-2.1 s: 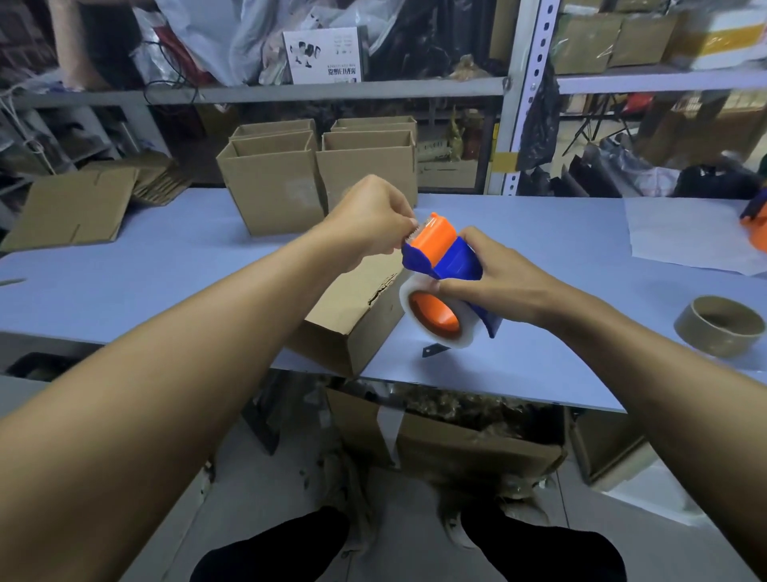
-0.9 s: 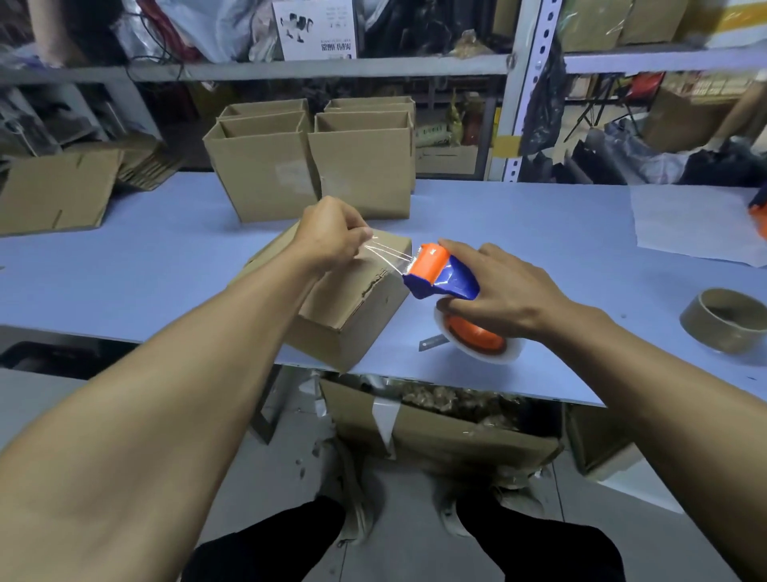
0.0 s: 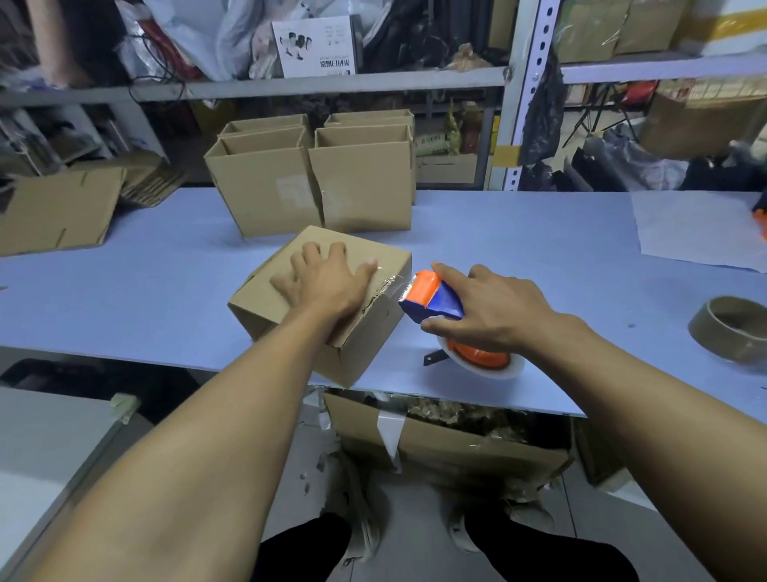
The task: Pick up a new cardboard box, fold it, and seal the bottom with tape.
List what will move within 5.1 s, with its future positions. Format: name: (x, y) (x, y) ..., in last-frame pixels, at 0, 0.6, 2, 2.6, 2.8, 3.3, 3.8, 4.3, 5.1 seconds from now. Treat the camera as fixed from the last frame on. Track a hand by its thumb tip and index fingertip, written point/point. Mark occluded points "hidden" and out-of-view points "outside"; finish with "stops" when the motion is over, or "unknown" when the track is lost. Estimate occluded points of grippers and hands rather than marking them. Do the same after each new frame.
orange and blue tape dispenser: (461, 322) (454, 321) (443, 328) (461, 302) (443, 291) (424, 278) (446, 319) (438, 320) (437, 326)
left hand: (368, 259)/(342, 254) (377, 296)/(379, 259) (381, 281)/(374, 265) (381, 282)/(366, 251) (372, 238)/(372, 233) (384, 250)/(388, 257) (328, 265)/(329, 282) (341, 269)/(328, 275) (361, 301)/(368, 267)
right hand: (425, 311)/(432, 254) (405, 303)/(427, 279) (393, 309)/(407, 301) (420, 285)/(441, 251) (416, 294)/(429, 240) (402, 283)/(418, 210) (402, 299)/(415, 254) (392, 302)/(404, 265) (391, 312)/(402, 281)

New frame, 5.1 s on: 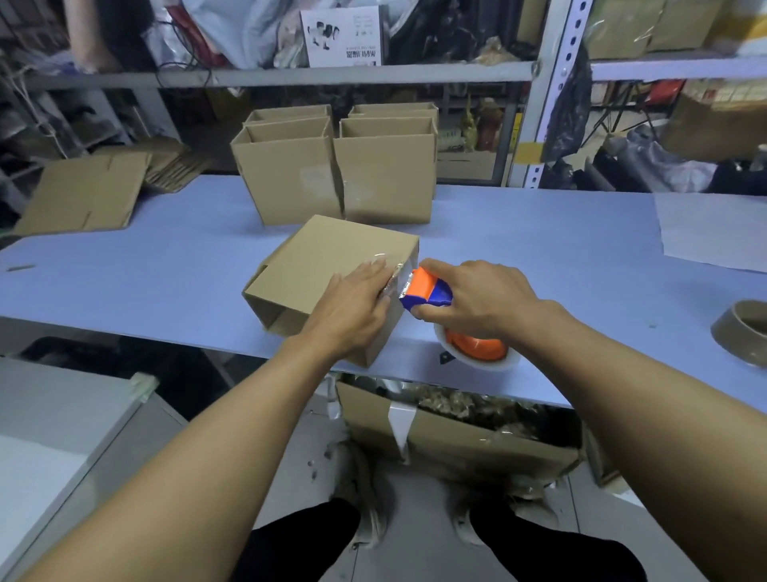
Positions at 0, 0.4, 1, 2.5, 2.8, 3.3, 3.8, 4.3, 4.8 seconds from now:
orange and blue tape dispenser: (461, 317) (490, 330) (457, 319) (518, 308) stops
left hand: (385, 290)/(392, 257) (384, 291)/(395, 262) (395, 279)/(381, 249) (348, 307)/(350, 276) (343, 307)/(351, 297) (337, 314)/(344, 292) (339, 305)/(330, 283) (340, 309)/(342, 283) (332, 312)/(338, 287)
right hand: (415, 301)/(426, 271) (444, 314)/(460, 286) (394, 304)/(416, 292) (371, 314)/(369, 292) (358, 296)/(367, 299) (356, 310)/(357, 270) (342, 320)/(358, 272) (360, 299)/(359, 277) (375, 298)/(367, 290)

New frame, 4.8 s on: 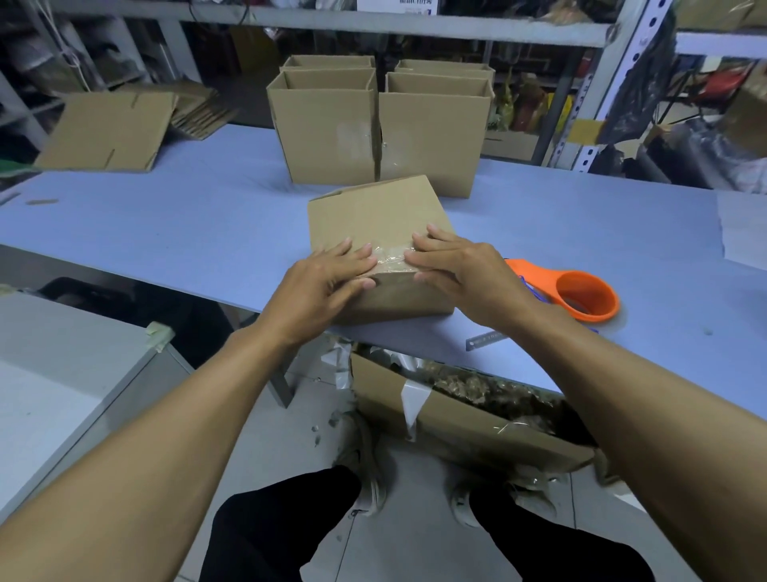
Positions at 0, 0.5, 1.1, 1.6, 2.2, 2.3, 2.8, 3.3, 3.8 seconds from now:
small brown cardboard box: (383, 248) (384, 244) (382, 239) (383, 239) (390, 234) (396, 227) (403, 175) (393, 167) (379, 229)
left hand: (369, 280)/(376, 254) (377, 272)/(371, 239) (383, 270)/(373, 222) (370, 271)/(375, 241) (362, 205)/(366, 207) (372, 181)/(375, 189) (307, 128)/(328, 147) (331, 195)/(324, 158) (326, 246)/(322, 245)
right hand: (417, 270)/(407, 260) (391, 272)/(393, 243) (392, 284)/(393, 235) (412, 270)/(408, 236) (407, 300)/(409, 200) (411, 302)/(408, 195) (429, 221)/(458, 133) (463, 198)/(499, 136) (432, 257)/(429, 234)

